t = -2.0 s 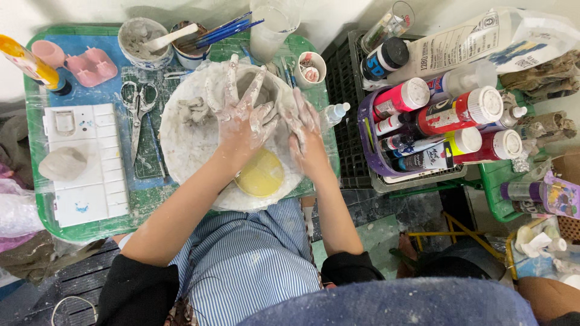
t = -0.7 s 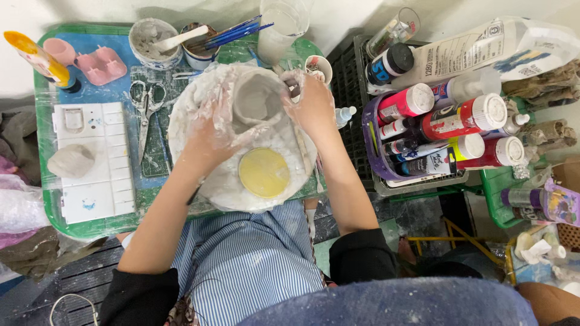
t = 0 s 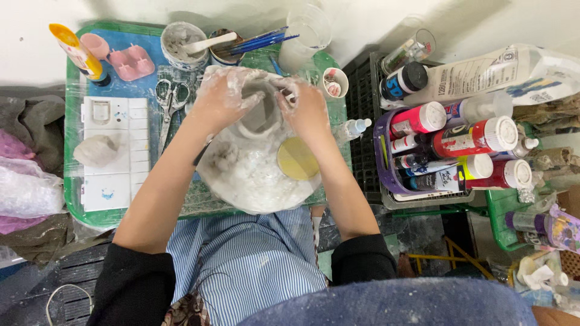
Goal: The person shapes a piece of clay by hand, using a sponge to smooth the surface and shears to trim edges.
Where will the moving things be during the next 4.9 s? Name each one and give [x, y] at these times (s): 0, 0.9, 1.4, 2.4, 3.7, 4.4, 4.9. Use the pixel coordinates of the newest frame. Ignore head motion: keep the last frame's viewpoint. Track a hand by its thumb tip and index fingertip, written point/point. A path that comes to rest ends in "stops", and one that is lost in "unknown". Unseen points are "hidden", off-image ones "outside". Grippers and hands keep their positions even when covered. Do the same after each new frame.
gray clay pot: [256, 109] [236, 121] [236, 116] [234, 113] [245, 114] stops
left hand: [262, 97]/[261, 73] [185, 96]/[221, 71] [199, 94]/[225, 72] [208, 105]/[221, 74] [242, 151]/[234, 86] [241, 151]/[229, 77] [241, 147]/[231, 91]
right hand: [277, 96]/[274, 83] [238, 128]/[237, 96] [227, 135]/[217, 113] [240, 137]/[241, 122] [246, 153]/[261, 88] [278, 100]/[259, 83] [287, 82]/[271, 70]

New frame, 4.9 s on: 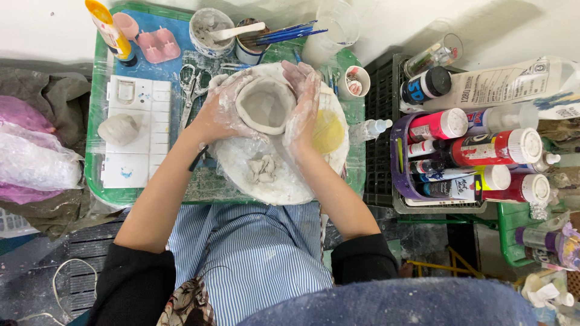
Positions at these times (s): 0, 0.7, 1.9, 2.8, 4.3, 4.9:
gray clay pot: [266, 106] [265, 115] [262, 118] [268, 113] [274, 104] [280, 98]
left hand: [262, 139]/[256, 82] [264, 150]/[251, 84] [238, 155]/[217, 114] [278, 148]/[272, 128] [275, 143]/[273, 125] [277, 134]/[285, 116]
right hand: [315, 78]/[299, 64] [277, 149]/[292, 99] [288, 155]/[297, 122] [301, 170]/[308, 152] [300, 125]/[292, 110] [301, 117]/[302, 101]

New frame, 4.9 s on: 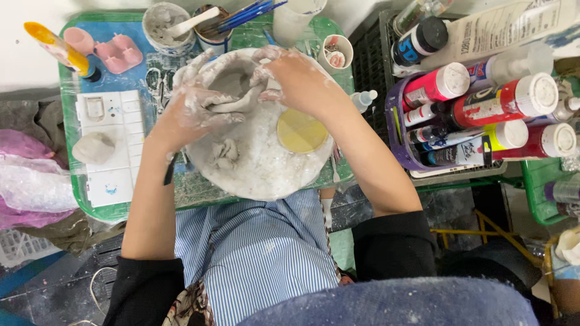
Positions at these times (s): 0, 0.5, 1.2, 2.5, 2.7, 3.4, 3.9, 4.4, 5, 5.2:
gray clay pot: [232, 84] [234, 85] [231, 89] [233, 94] [235, 94] [217, 101] stops
metal scissors: [159, 91] [159, 91] [159, 91] [159, 91] [159, 91] [159, 91] [159, 91] [152, 99] [123, 112] [230, 156]
left hand: [236, 125]/[242, 103] [244, 127]/[244, 106] [234, 139]/[222, 92] [242, 134]/[208, 33] [243, 138]/[207, 34] [163, 148]/[153, 123] [157, 147]/[139, 139] [150, 131]/[134, 128] [107, 161]/[106, 156] [200, 193]/[199, 176]
right hand: [262, 101]/[260, 83] [270, 104]/[259, 84] [282, 118]/[266, 77] [253, 129]/[270, 83] [253, 131]/[273, 80] [299, 140]/[306, 124] [290, 135]/[293, 123] [292, 137]/[295, 127] [260, 159]/[258, 151] [265, 157]/[250, 157]

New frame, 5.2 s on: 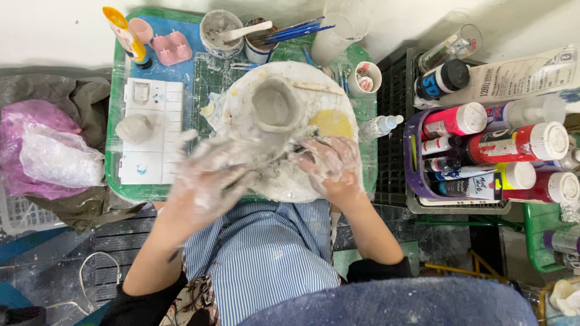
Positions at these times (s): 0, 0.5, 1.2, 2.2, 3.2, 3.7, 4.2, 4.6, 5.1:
metal scissors: [272, 156] [336, 141] [370, 111] [344, 143] [345, 144] [347, 144] [347, 144] [345, 142] [349, 139]
left hand: [249, 182]/[251, 167] [270, 148]/[262, 111] [283, 163]/[272, 128] [285, 155]/[288, 127] [283, 151]/[285, 123] stops
right hand: [307, 161]/[297, 158] [353, 154]/[358, 133] [372, 124]/[380, 97] [355, 166]/[354, 130] [353, 168]/[363, 134] [355, 167]/[363, 137] [356, 165]/[363, 137] [356, 162]/[363, 135] [360, 158]/[369, 134]

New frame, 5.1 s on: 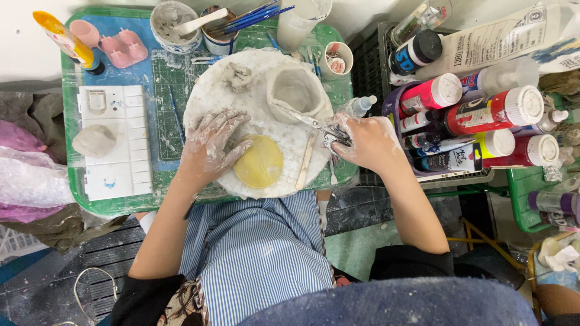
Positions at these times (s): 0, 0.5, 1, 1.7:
metal scissors: [319, 126] [320, 149] [302, 163] [325, 137]
left hand: [248, 146]/[245, 117] [249, 154]/[247, 122] [244, 157]/[252, 147] [227, 87]/[230, 71]
right hand: [333, 144]/[339, 118] [326, 160]/[326, 138] [314, 181]/[310, 148] [332, 165]/[340, 127]

